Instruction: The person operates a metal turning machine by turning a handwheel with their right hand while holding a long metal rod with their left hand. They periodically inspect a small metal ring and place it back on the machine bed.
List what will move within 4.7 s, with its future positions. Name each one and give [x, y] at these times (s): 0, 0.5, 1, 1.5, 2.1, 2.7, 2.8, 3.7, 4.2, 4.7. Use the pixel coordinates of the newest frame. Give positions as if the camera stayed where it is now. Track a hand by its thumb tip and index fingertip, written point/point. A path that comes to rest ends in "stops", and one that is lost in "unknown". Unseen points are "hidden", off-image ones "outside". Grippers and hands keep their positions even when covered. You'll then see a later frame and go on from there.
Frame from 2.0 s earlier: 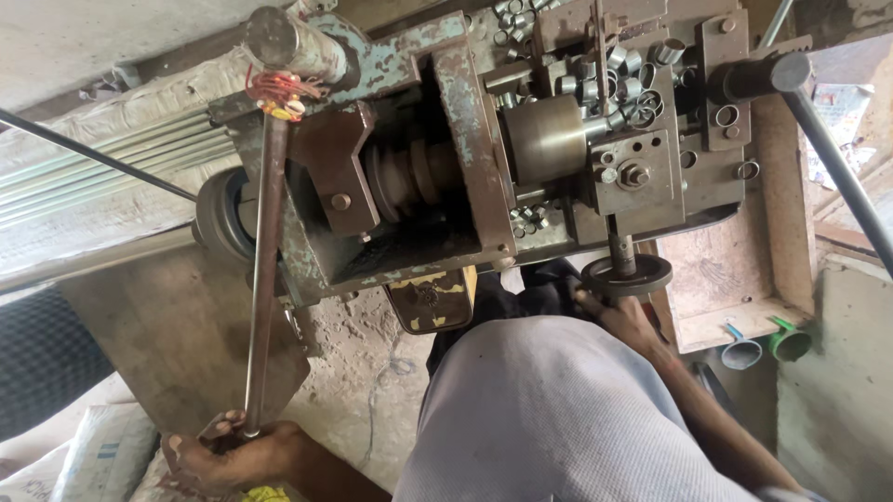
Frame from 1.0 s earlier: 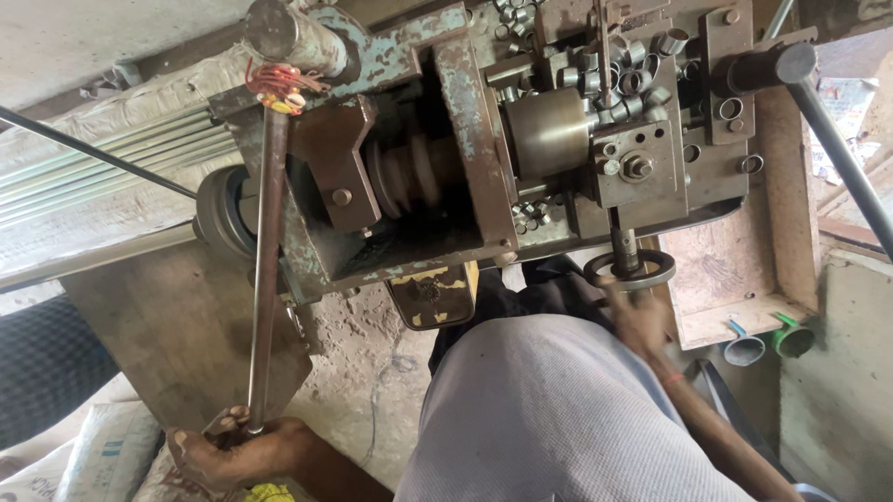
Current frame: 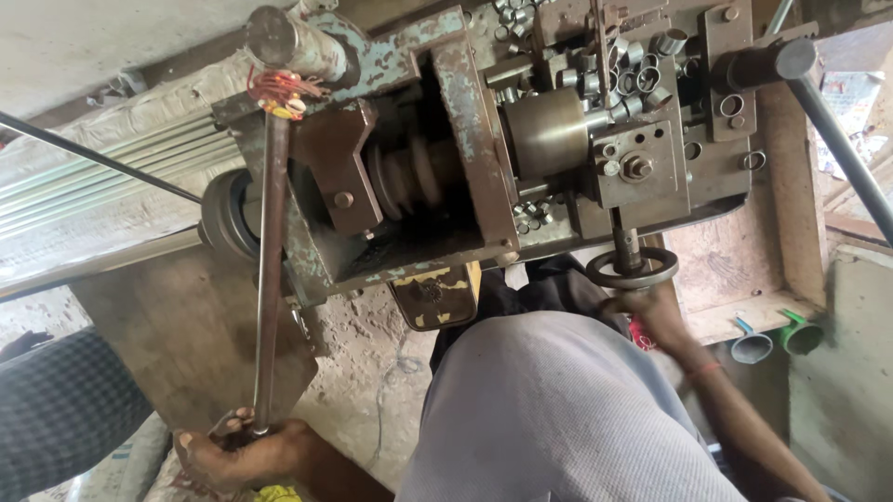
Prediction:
left hand: [252, 411]/[191, 435] [185, 442]/[195, 421] [215, 431]/[187, 431] [261, 393]/[203, 432] [243, 407]/[198, 440] [232, 416]/[188, 435] [252, 409]/[198, 436] [199, 446]/[188, 429] [210, 427]/[182, 426] [234, 414]/[197, 436]
right hand: [617, 290]/[609, 283] [651, 268]/[624, 284] [702, 250]/[662, 290] [596, 273]/[595, 266] [613, 279]/[597, 269] [600, 288]/[599, 300] [640, 268]/[621, 296] [644, 264]/[626, 291] [612, 303]/[600, 299] [609, 290]/[598, 271]

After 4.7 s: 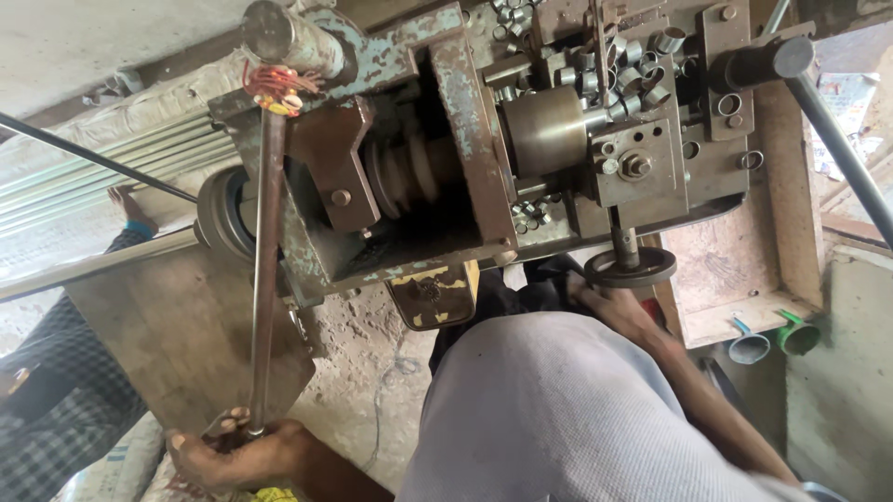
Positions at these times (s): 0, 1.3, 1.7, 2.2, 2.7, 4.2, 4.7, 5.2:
left hand: [232, 416]/[195, 438] [209, 431]/[186, 425] [197, 442]/[190, 426] [205, 432]/[183, 437] [252, 401]/[193, 427] [212, 431]/[185, 435] [223, 419]/[184, 438] [232, 394]/[191, 430]
right hand: [608, 291]/[598, 272] [694, 256]/[657, 293] [642, 273]/[641, 274] [625, 275]/[611, 266] [609, 278]/[608, 276] [647, 281]/[637, 282] [616, 281]/[593, 265] [598, 288]/[595, 296]

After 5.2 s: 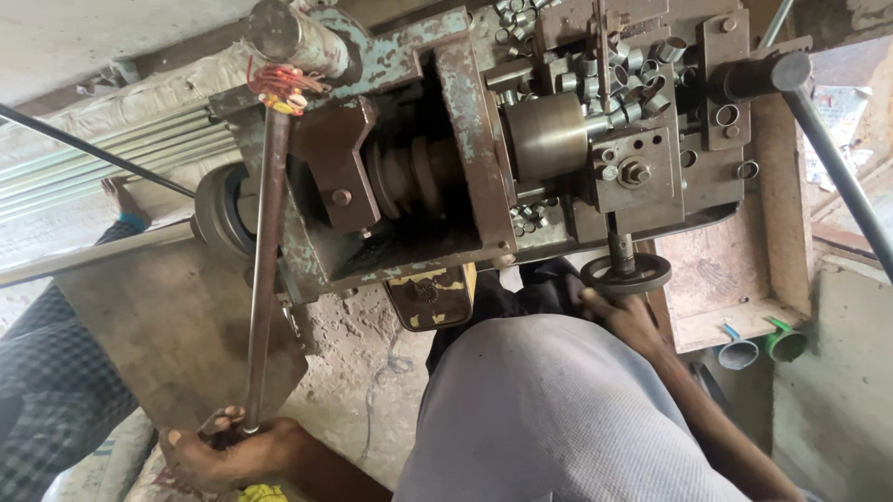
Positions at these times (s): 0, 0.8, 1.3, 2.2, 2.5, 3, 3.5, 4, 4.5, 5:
left hand: [229, 397]/[187, 434] [184, 447]/[175, 427] [180, 441]/[185, 435] [177, 443]/[181, 426] [175, 441]/[181, 428] [179, 439]/[182, 424] [180, 439]/[175, 425] [230, 426]/[198, 437] [214, 431]/[187, 435] [211, 430]/[184, 438]
right hand: [594, 291]/[592, 299] [698, 251]/[661, 296] [644, 273]/[638, 276] [631, 276]/[623, 263] [653, 265]/[625, 289] [694, 252]/[659, 294] [588, 289]/[577, 274] [608, 283]/[599, 271] [635, 279]/[625, 277] [685, 261]/[650, 267]

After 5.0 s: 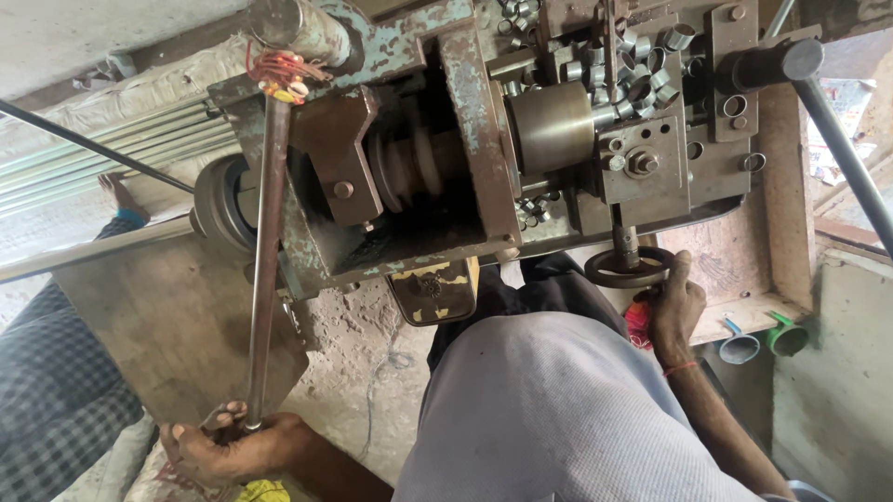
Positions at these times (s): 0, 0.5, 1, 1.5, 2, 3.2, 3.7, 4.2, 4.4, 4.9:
left hand: [211, 420]/[184, 427] [211, 412]/[186, 423] [195, 432]/[183, 417] [227, 419]/[197, 426] [207, 426]/[180, 427] [209, 421]/[193, 418] [212, 414]/[181, 426] [201, 418]/[180, 417] [188, 429]/[167, 418] [175, 431]/[169, 409]
right hand: [691, 257]/[654, 263] [704, 245]/[664, 286] [598, 271]/[601, 261] [617, 270]/[611, 253] [631, 274]/[627, 263] [609, 278]/[605, 286] [597, 302]/[585, 299] [614, 291]/[610, 265] [629, 269]/[623, 264] [695, 251]/[648, 263]

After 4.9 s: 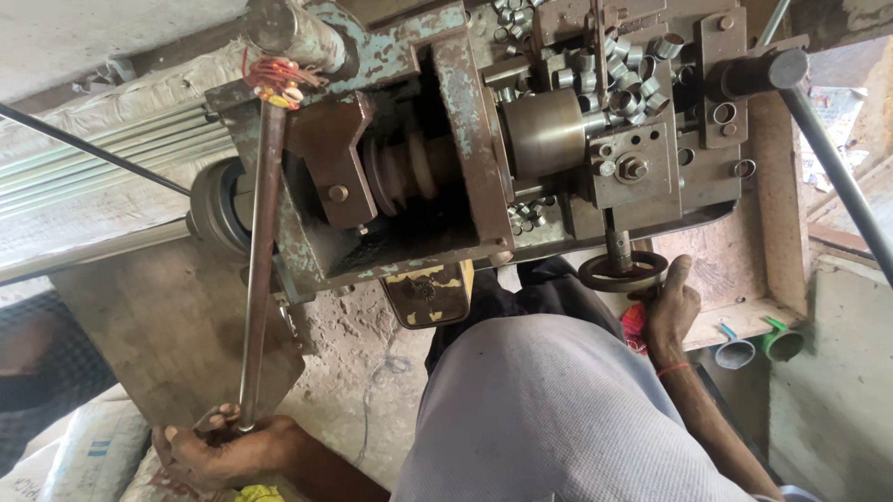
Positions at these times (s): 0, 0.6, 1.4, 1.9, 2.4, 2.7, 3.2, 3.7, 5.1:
left hand: [174, 436]/[168, 414] [182, 436]/[170, 419] [219, 430]/[190, 434] [173, 435]/[165, 420] [178, 437]/[169, 417] [178, 434]/[166, 418] [182, 437]/[177, 416] [220, 413]/[186, 428] [194, 425]/[179, 422]
right hand: [689, 255]/[644, 267] [661, 264]/[633, 296] [616, 279]/[608, 273] [628, 272]/[621, 262] [692, 258]/[647, 273] [702, 255]/[655, 288] [590, 285]/[590, 285] [587, 292]/[579, 277] [695, 255]/[652, 292]

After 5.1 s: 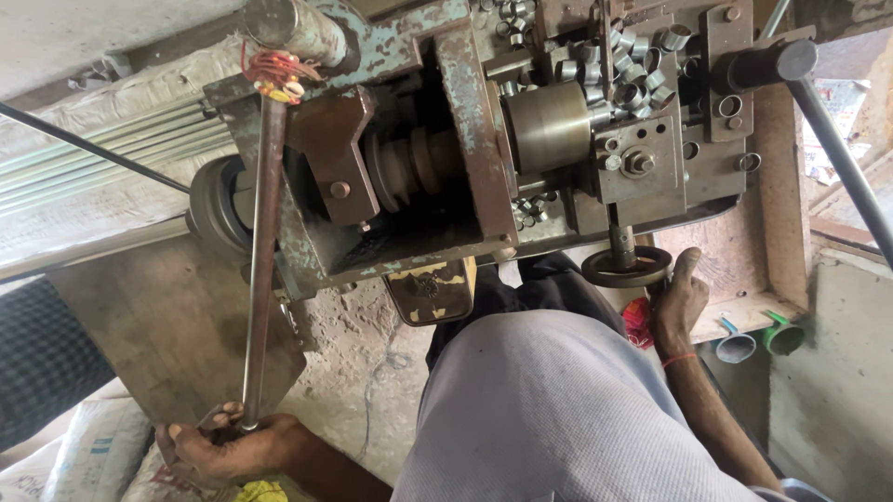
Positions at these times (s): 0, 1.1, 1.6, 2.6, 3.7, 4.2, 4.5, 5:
left hand: [192, 423]/[176, 420] [237, 401]/[197, 424] [223, 402]/[179, 432] [188, 437]/[184, 417] [173, 437]/[184, 421] [236, 401]/[190, 431] [184, 435]/[173, 418] [203, 431]/[183, 424]
right hand: [696, 252]/[653, 289] [613, 274]/[593, 261] [635, 278]/[627, 263] [683, 258]/[651, 293] [600, 294]/[589, 279] [632, 265]/[608, 286] [695, 253]/[646, 269] [674, 262]/[641, 283]

